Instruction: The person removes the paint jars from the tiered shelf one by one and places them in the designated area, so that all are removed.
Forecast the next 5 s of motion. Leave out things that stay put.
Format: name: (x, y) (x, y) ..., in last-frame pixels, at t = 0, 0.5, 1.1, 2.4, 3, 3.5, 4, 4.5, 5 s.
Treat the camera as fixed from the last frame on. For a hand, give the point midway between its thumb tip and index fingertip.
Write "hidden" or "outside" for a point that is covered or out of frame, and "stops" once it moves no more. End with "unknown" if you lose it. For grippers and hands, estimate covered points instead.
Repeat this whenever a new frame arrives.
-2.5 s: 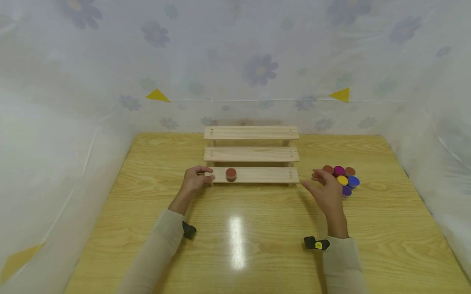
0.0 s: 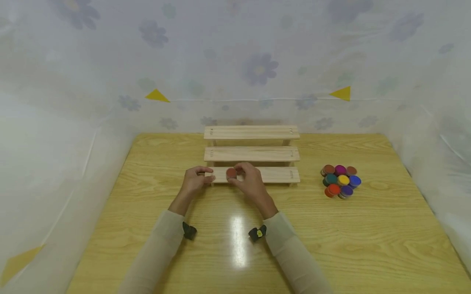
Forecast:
paint jar with reddish-brown lid: (231, 174) (235, 174) (245, 173) (286, 171) (305, 173) (321, 176) (337, 184) (352, 186) (361, 190)
right hand: (233, 175) (236, 175) (247, 175) (288, 171) (307, 173) (323, 176) (340, 184) (356, 185) (365, 188)

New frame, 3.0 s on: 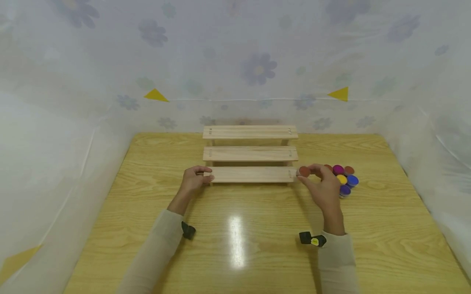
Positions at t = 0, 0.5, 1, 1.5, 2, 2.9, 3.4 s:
paint jar with reddish-brown lid: (303, 172) (320, 176) (335, 183) (350, 186) (358, 189) (357, 192) (355, 192)
right hand: (306, 173) (322, 176) (338, 183) (354, 185) (363, 188) (362, 191) (361, 191)

